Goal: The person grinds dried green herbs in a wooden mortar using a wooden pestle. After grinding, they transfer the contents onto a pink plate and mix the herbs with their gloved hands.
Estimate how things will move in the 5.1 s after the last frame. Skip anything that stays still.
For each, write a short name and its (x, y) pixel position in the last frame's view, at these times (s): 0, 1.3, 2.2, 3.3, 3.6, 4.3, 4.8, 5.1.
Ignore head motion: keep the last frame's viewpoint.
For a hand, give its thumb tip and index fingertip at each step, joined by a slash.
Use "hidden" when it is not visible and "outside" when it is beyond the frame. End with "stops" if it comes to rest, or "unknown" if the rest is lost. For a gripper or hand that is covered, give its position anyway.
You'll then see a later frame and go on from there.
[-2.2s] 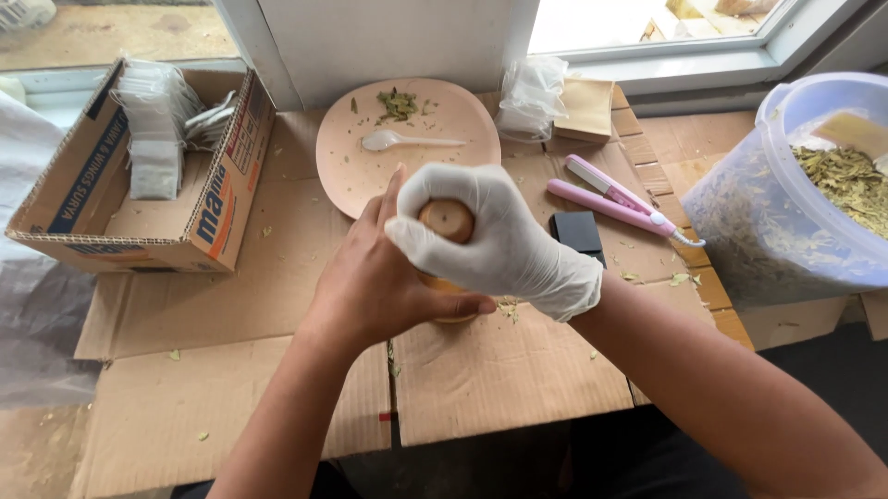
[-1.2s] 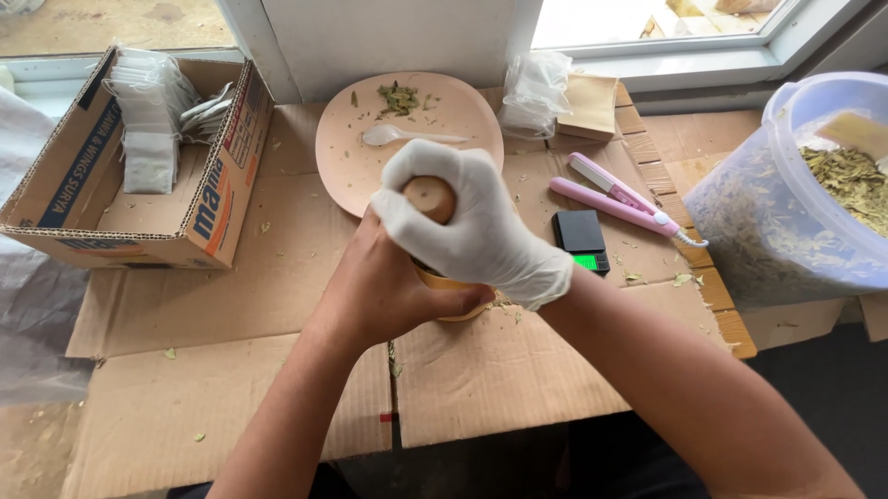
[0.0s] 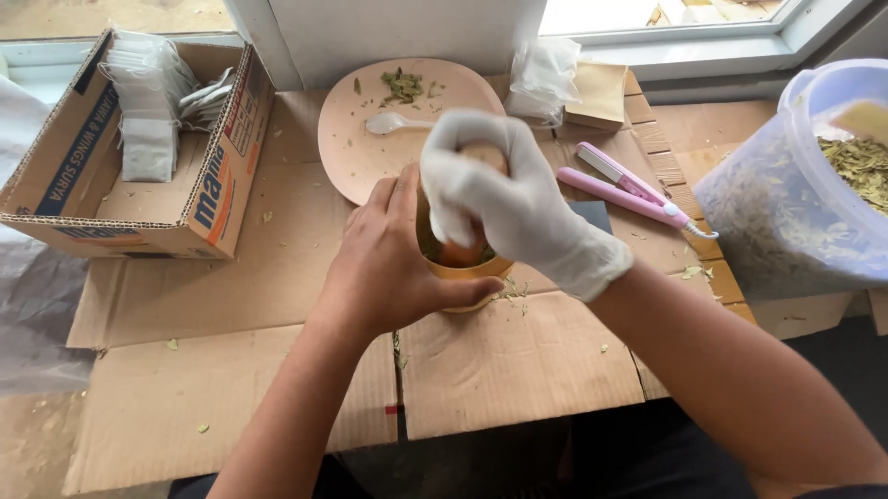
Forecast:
wooden pestle: (473, 205) (439, 180) (471, 192) (454, 226) (466, 182) (453, 189) (474, 180) (469, 196)
left hand: (497, 289)/(423, 164) (497, 285)/(435, 199) (495, 289)/(435, 177) (480, 287)/(472, 216) (497, 288)/(439, 173) (494, 286)/(443, 196) (495, 289)/(422, 162) (493, 285)/(424, 167)
right hand: (431, 175)/(446, 200) (396, 113)/(412, 143) (421, 187)/(423, 205) (397, 224)/(410, 231) (424, 151)/(433, 171) (393, 116)/(416, 169) (406, 75)/(435, 136) (418, 118)/(451, 171)

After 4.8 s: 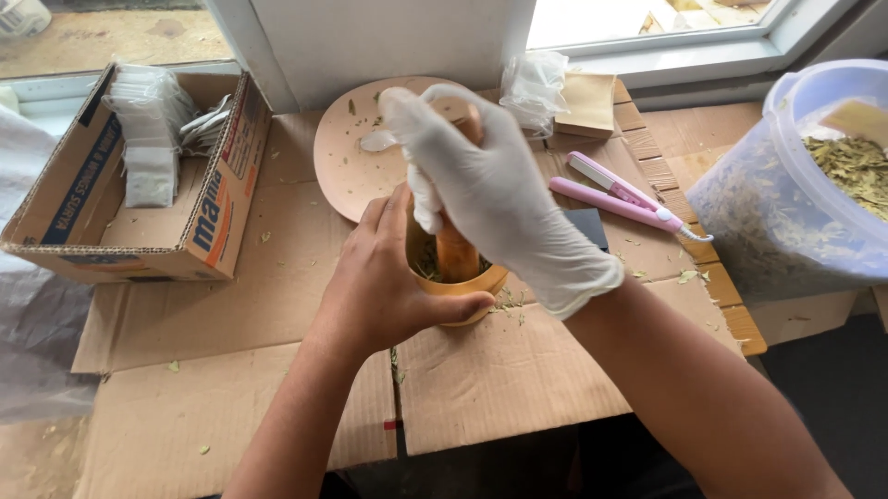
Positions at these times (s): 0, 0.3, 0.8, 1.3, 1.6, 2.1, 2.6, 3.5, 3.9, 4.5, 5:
wooden pestle: (457, 201) (455, 215) (466, 209) (454, 220) (460, 216) (458, 215) (463, 197) (449, 220) (460, 206) (441, 213) (454, 212)
left hand: (487, 305)/(413, 181) (485, 300)/(415, 187) (488, 307)/(433, 198) (484, 306)/(431, 200) (483, 306)/(408, 181) (487, 306)/(409, 181) (489, 306)/(420, 184) (487, 301)/(434, 191) (487, 305)/(422, 185) (489, 304)/(429, 192) (487, 306)/(423, 186)
right hand: (386, 105)/(417, 160) (403, 142)/(437, 192) (424, 145)/(435, 192) (402, 173)/(418, 209) (413, 164)/(427, 204) (419, 161)/(434, 198) (412, 153)/(431, 185) (401, 204)/(417, 220) (426, 167)/(430, 194) (402, 155)/(416, 192) (427, 148)/(431, 187)

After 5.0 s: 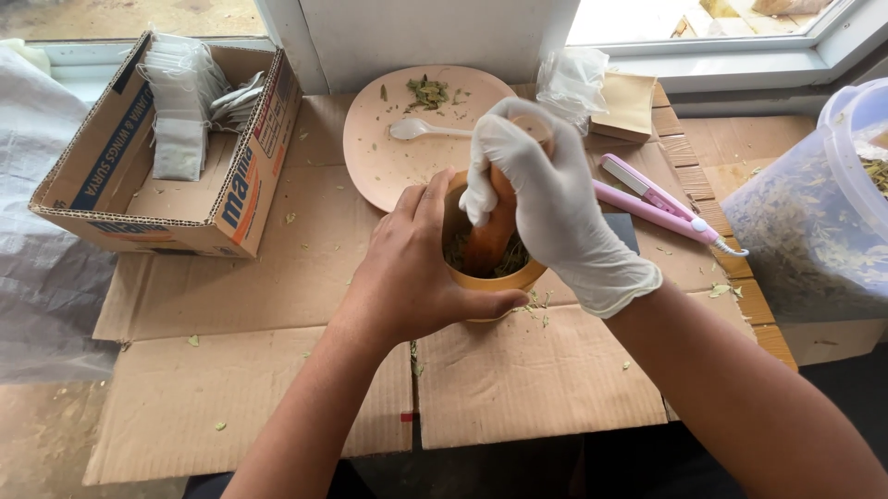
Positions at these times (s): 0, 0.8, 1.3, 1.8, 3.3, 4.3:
wooden pestle: (504, 201) (503, 212) (510, 211) (504, 211) (488, 190) (499, 213)
left hand: (522, 301)/(462, 174) (524, 300)/(457, 169) (524, 300)/(447, 168) (523, 298)/(460, 167) (524, 300)/(471, 199) (525, 299)/(471, 181)
right hand: (482, 132)/(482, 174) (475, 148)/(481, 193) (488, 144)/(501, 193) (478, 155)/(481, 193) (444, 142)/(451, 177) (458, 170)/(467, 204)

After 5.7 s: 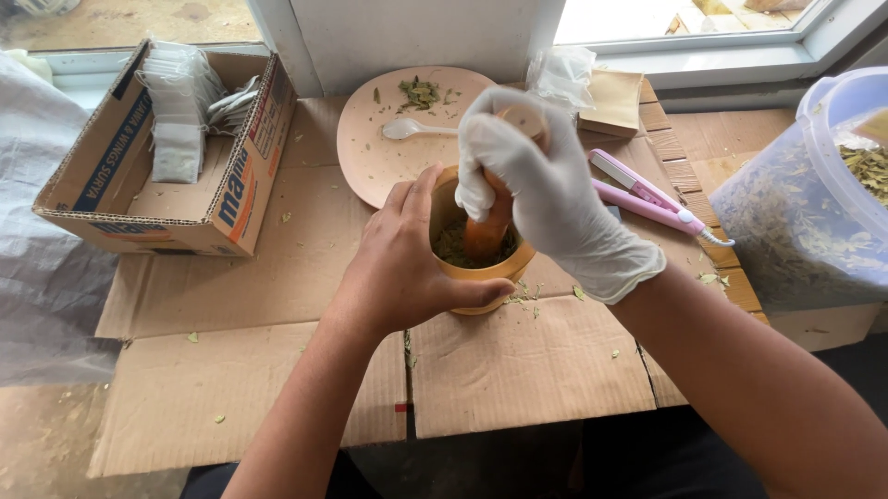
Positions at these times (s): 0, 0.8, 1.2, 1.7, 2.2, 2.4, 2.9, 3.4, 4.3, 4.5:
wooden pestle: (501, 187) (460, 189) (485, 186) (485, 198) (500, 187) (499, 175) (464, 195) (464, 188) (454, 175) (455, 170)
left hand: (508, 290)/(433, 166) (503, 291)/(451, 191) (507, 290)/(437, 164) (504, 290)/(423, 167) (505, 294)/(441, 167) (505, 294)/(441, 167) (502, 290)/(455, 187) (502, 289)/(455, 176) (505, 290)/(455, 193) (505, 287)/(454, 185)
right hand: (467, 135)/(476, 173) (427, 148)/(436, 184) (444, 166)/(458, 195) (442, 179)/(462, 210) (457, 193)/(460, 209) (455, 180)/(462, 193) (432, 150)/(446, 188) (428, 153)/(443, 180) (415, 133)/(426, 162) (434, 114)/(439, 152)

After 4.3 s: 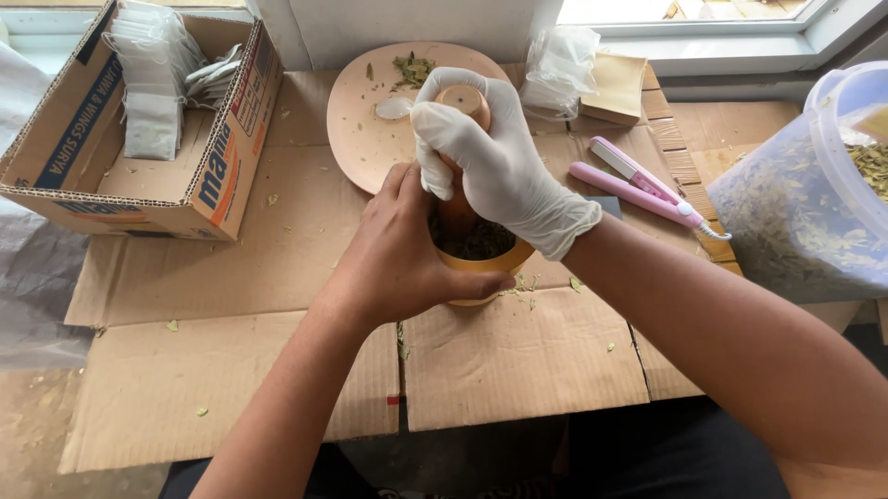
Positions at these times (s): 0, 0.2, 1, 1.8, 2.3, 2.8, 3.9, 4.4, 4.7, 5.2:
wooden pestle: (458, 161) (459, 156) (479, 174) (500, 172) (465, 187) (487, 171) (465, 171) (480, 174) (482, 168) (454, 170)
left hand: (505, 283)/(453, 180) (505, 280)/(453, 172) (504, 290)/(434, 153) (504, 289)/(434, 153) (502, 286)/(456, 173) (504, 286)/(443, 154) (506, 289)/(445, 187) (506, 286)/(443, 160) (504, 287)/(440, 153) (506, 284)/(442, 179)
right hand: (416, 114)/(427, 147) (438, 93)/(442, 136) (434, 162)/(447, 182) (473, 119)/(481, 159) (430, 131)/(448, 184) (456, 107)/(462, 154) (422, 78)/(447, 145) (426, 111)/(459, 163) (488, 62)/(480, 139) (410, 90)/(439, 148)

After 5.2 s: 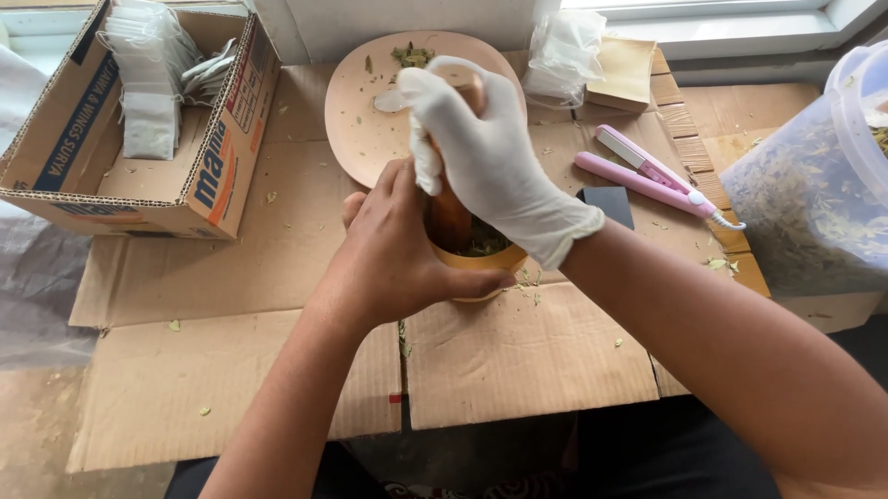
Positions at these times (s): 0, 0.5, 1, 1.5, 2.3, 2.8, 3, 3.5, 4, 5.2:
wooden pestle: (451, 164) (473, 159) (464, 172) (465, 186) (465, 181) (546, 135) (542, 148) (524, 152) (559, 120) (174, 201)
left hand: (508, 281)/(442, 173) (509, 276)/(458, 170) (505, 286)/(446, 190) (506, 279)/(457, 176) (508, 279)/(471, 148) (511, 281)/(434, 141) (512, 287)/(450, 143) (504, 225)/(472, 146) (491, 183)/(468, 121) (165, 183)/(120, 127)
right hand: (402, 80)/(435, 141) (427, 123)/(440, 153) (403, 98)/(452, 167) (420, 150)/(433, 180) (418, 146)/(424, 180) (598, 32)/(550, 92) (584, 43)/(545, 105) (576, 10)/(514, 73) (703, 10)/(669, 11) (234, 245)/(209, 174)

